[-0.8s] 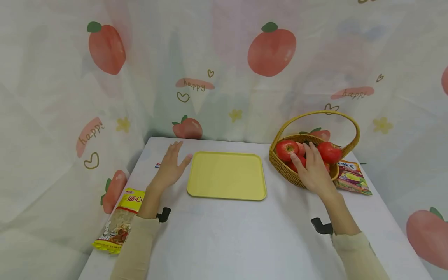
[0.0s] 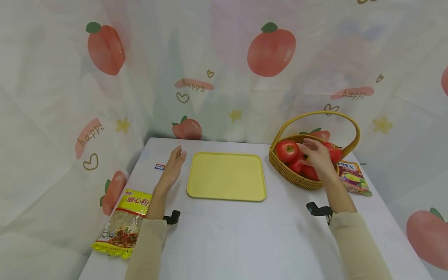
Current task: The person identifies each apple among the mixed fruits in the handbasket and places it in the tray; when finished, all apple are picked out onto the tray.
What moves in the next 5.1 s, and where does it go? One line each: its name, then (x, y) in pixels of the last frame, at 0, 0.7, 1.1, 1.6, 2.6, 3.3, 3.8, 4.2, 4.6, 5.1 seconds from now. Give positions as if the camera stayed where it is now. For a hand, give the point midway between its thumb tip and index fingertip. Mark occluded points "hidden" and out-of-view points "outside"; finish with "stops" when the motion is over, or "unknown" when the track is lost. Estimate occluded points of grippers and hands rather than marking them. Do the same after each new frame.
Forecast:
red apple: (287, 151) (287, 151) (286, 150) (288, 149) (283, 146) (259, 149) (247, 148) (237, 148) (230, 150) (220, 154)
left hand: (191, 149) (192, 161) (196, 167) stops
right hand: (310, 141) (302, 143) (300, 144) (303, 143) (300, 140) (275, 143) (262, 141) (251, 142) (243, 144) (232, 148)

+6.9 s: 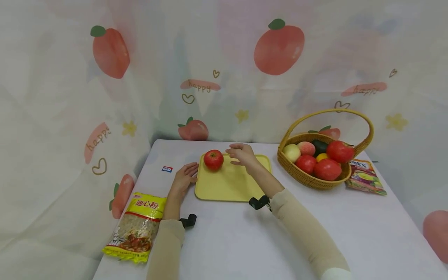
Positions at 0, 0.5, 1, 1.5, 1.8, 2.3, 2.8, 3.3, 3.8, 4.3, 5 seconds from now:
red apple: (339, 152) (339, 152) (339, 152) (339, 152) (339, 152) (339, 152) (340, 151) (339, 145) stops
right hand: (236, 148) (250, 142) (275, 138) (302, 138) (318, 138) (339, 139) (357, 145) (360, 147) (358, 145) (359, 139) (354, 136)

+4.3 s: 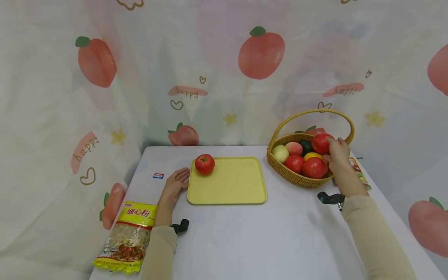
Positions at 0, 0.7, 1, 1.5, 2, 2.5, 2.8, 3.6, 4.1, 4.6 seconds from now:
red apple: (323, 144) (322, 142) (319, 140) (315, 140) (316, 139) (313, 138) (310, 139) (286, 145) (269, 147) (257, 148)
right hand: (342, 137) (337, 135) (333, 133) (328, 132) (329, 130) (330, 131) (326, 133) (303, 140) (285, 142) (270, 144)

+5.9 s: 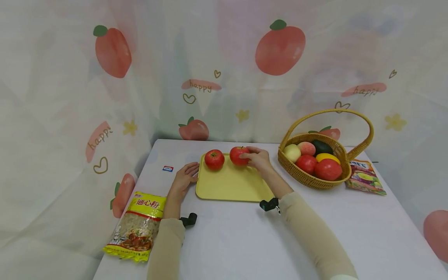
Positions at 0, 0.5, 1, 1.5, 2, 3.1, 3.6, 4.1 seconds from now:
right hand: (251, 151) (248, 154) (249, 158) (258, 151) (277, 140) (330, 146) (334, 153) (332, 160)

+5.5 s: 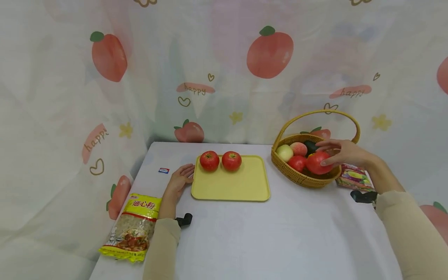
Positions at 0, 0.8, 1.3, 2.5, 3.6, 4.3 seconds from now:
red apple: (319, 163) (297, 156) (271, 158) (223, 168) (208, 179) (208, 180)
right hand: (325, 154) (309, 148) (283, 151) (235, 162) (218, 170) (218, 176)

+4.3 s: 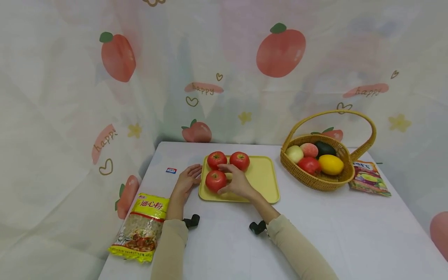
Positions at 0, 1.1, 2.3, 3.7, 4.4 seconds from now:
right hand: (226, 177) (249, 164) (297, 142) (317, 160) (316, 158)

